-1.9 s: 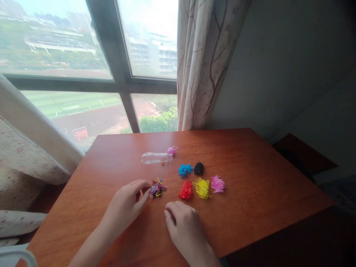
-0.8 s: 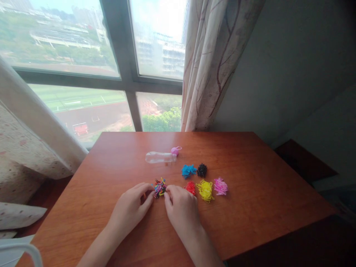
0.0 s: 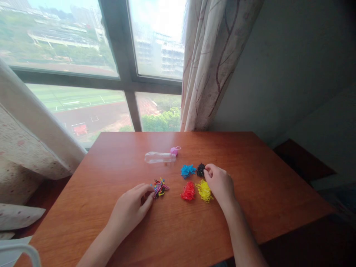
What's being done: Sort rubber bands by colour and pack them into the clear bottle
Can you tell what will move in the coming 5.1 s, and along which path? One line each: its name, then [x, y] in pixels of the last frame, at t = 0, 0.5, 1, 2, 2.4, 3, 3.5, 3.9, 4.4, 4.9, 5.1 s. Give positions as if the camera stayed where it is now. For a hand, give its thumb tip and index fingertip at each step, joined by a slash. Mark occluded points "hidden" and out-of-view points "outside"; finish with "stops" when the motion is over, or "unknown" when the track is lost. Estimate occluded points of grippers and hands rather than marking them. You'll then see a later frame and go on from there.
black rubber band: hidden hidden hidden hidden [164, 199] [180, 188] [206, 169] [204, 167] hidden hidden hidden
left hand: [154, 194]/[155, 197] [154, 194]/[155, 198] [154, 195]/[155, 196] [153, 194]/[155, 194] [158, 197]/[162, 197] [160, 200]/[162, 202] [158, 200]/[161, 202] [156, 199]/[160, 200] [154, 196]/[155, 199] [158, 196]/[158, 197] [156, 195]/[158, 195]
right hand: [207, 171]/[206, 171] [207, 173]/[205, 172] [178, 206]/[174, 211] [174, 214]/[170, 218] [172, 209]/[167, 204] [189, 190]/[185, 192] [212, 170]/[210, 174] [210, 168]/[207, 170] [197, 183]/[193, 186] [176, 209]/[172, 214] [175, 209]/[171, 214]

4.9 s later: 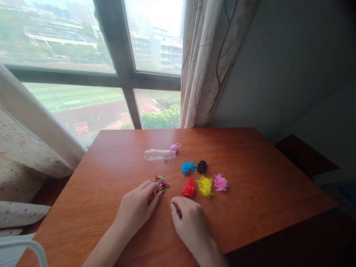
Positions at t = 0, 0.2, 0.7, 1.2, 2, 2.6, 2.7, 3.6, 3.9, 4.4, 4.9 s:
yellow rubber band: hidden hidden [161, 191] [161, 190] [167, 193] [211, 184] [210, 184] hidden hidden hidden hidden
left hand: [158, 192]/[159, 193] [156, 192]/[158, 191] [158, 190]/[158, 192] [156, 191]/[157, 193] [159, 192]/[159, 196] [156, 192]/[157, 193] [155, 192]/[157, 194] [151, 191]/[152, 192] [150, 192]/[153, 193] [149, 185]/[152, 184] [152, 185]/[152, 187]
right hand: [176, 205]/[172, 210] [176, 205]/[172, 210] [169, 199]/[167, 198] [167, 195]/[161, 192] [173, 193]/[168, 194] [216, 186]/[213, 185] [215, 186]/[212, 185] [182, 204]/[175, 204] [180, 206]/[173, 207] [179, 208]/[172, 208] [178, 209]/[172, 210]

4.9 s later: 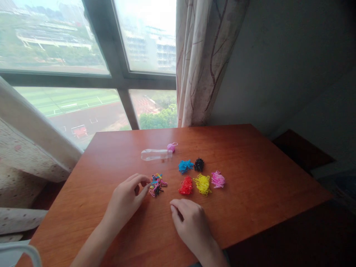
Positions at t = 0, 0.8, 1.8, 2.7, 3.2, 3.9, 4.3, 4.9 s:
blue rubber band: [152, 182] [187, 160] hidden hidden hidden hidden hidden hidden
black rubber band: hidden hidden hidden [164, 184] [164, 184] [164, 183] [200, 162] [203, 161]
left hand: [149, 185]/[149, 187] [185, 158]/[186, 160] [152, 187]/[155, 187] [149, 190]/[153, 190] stops
right hand: [176, 208]/[169, 209] [176, 208]/[169, 210] [170, 200]/[166, 202] [170, 185]/[170, 188] [170, 185]/[170, 189] [169, 185]/[169, 188] [204, 163]/[203, 166] [207, 160]/[206, 164]

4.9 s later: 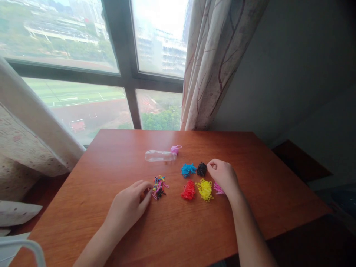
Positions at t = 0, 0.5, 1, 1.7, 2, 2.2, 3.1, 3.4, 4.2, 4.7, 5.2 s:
yellow rubber band: hidden hidden [152, 191] [151, 189] [171, 186] [194, 191] hidden hidden hidden hidden hidden
left hand: [151, 192]/[154, 192] [151, 192]/[153, 192] [149, 190]/[149, 193] [147, 189]/[146, 193] [166, 185]/[165, 188] [188, 187]/[189, 190] [188, 180]/[190, 182] [168, 181]/[169, 185] [149, 189]/[150, 192] [150, 192]/[151, 195] [153, 193]/[157, 192]
right hand: [210, 165]/[209, 169] [187, 188]/[186, 194] [174, 213]/[171, 219] [174, 214]/[171, 220] [173, 214]/[170, 220] [173, 215]/[171, 219] [175, 214]/[172, 221] [200, 210]/[194, 204] [194, 211]/[187, 207] [167, 198]/[164, 193] [170, 193]/[166, 194]

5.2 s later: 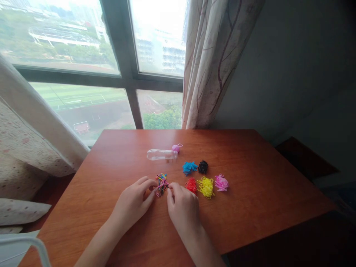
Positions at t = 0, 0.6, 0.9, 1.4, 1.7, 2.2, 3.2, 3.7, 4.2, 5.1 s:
black rubber band: [166, 187] [164, 186] [167, 184] [206, 166] [212, 166] [207, 165] hidden hidden hidden hidden
pink rubber band: hidden hidden hidden hidden hidden hidden hidden [167, 181] [196, 180] [225, 185]
right hand: [172, 190]/[168, 191] [168, 189]/[164, 189] [172, 187]/[169, 188] [211, 167]/[209, 168] [218, 167]/[216, 170] [213, 165]/[210, 169] [177, 193]/[174, 196] [174, 186]/[170, 188] [203, 182]/[200, 183] [229, 186]/[226, 186]

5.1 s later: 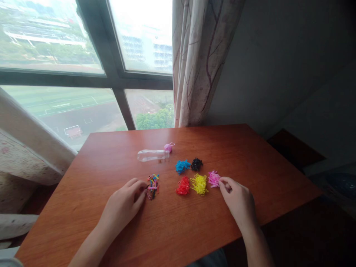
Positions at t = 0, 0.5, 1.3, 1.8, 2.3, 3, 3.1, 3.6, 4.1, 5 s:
pink rubber band: [218, 181] [218, 188] [213, 186] hidden hidden hidden hidden hidden hidden hidden
black rubber band: hidden hidden [152, 186] [171, 187] [197, 160] [200, 158] [199, 158] [198, 159] hidden hidden
left hand: [146, 191]/[148, 190] [145, 191]/[147, 192] [151, 190]/[153, 193] [168, 188]/[168, 192] [192, 164]/[193, 165] [196, 160]/[196, 160] [195, 160]/[195, 161] [192, 160]/[194, 161] [157, 175]/[157, 176] [145, 193]/[148, 195]
right hand: [222, 182]/[219, 182] [223, 191]/[220, 193] [218, 189]/[217, 191] [200, 197]/[198, 201] [192, 205]/[190, 211] stops

